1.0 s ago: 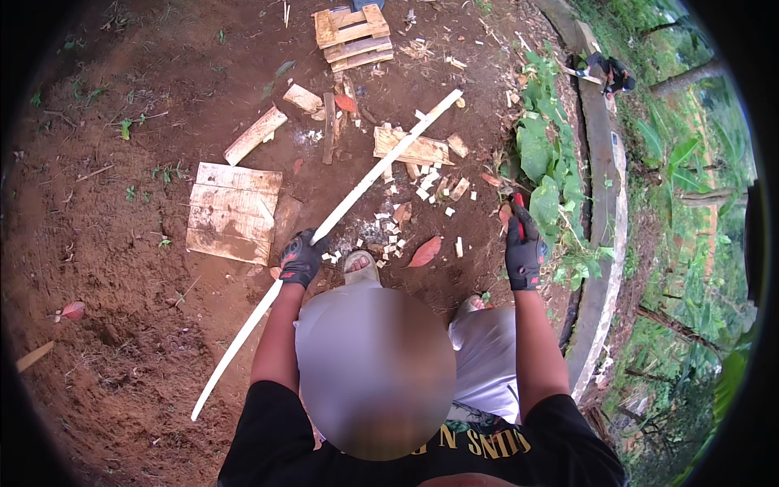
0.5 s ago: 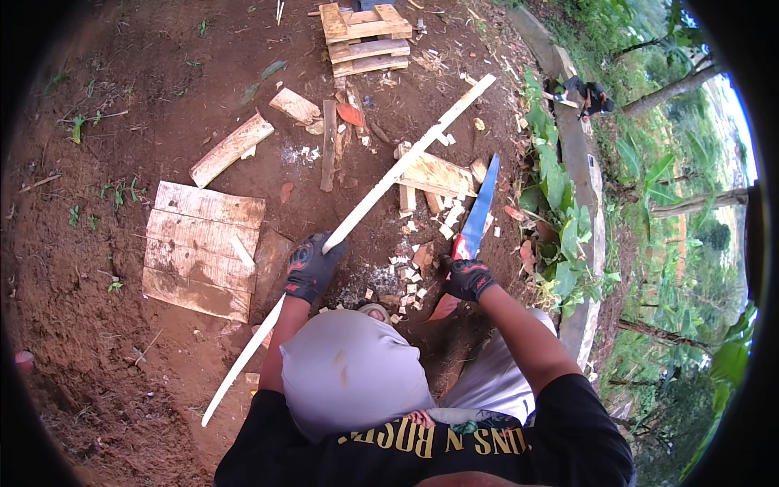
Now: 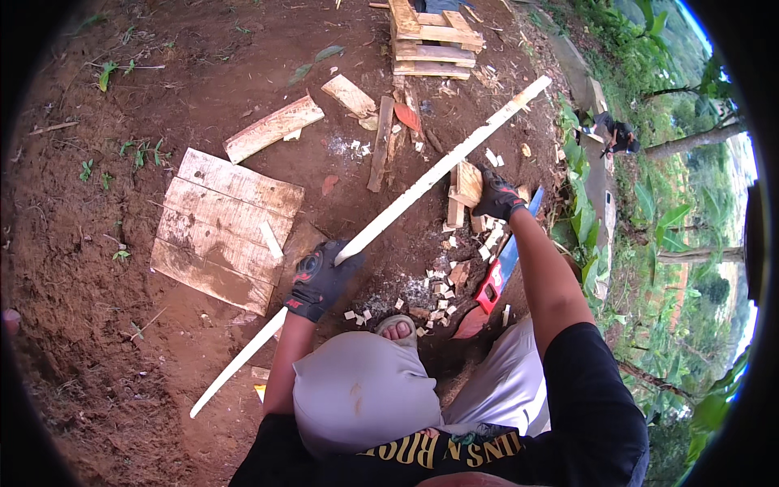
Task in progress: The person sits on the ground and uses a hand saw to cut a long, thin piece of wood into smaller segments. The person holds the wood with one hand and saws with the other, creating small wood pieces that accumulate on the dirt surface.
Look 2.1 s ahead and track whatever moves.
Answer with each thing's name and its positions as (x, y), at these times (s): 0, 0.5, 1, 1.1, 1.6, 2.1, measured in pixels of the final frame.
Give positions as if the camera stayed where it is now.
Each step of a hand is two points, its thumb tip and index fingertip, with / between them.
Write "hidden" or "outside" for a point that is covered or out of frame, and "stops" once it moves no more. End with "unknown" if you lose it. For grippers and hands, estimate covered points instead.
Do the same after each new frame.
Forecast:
long thin wooden strip: (363, 239) (340, 244) (345, 280) (339, 284) (344, 282) (351, 268)
wooden board with cross supports: (472, 186) (403, 202) (394, 196) stops
left hand: (359, 258)/(349, 249) (313, 288)/(304, 281) (298, 338)/(289, 332) (295, 343)/(282, 334) (295, 360)/(272, 345) (316, 318)/(281, 292)
right hand: (471, 213)/(480, 167) (399, 193)/(429, 202) (415, 208)/(415, 214) (424, 204)/(418, 214) (415, 191)/(433, 203) (401, 196)/(428, 202)

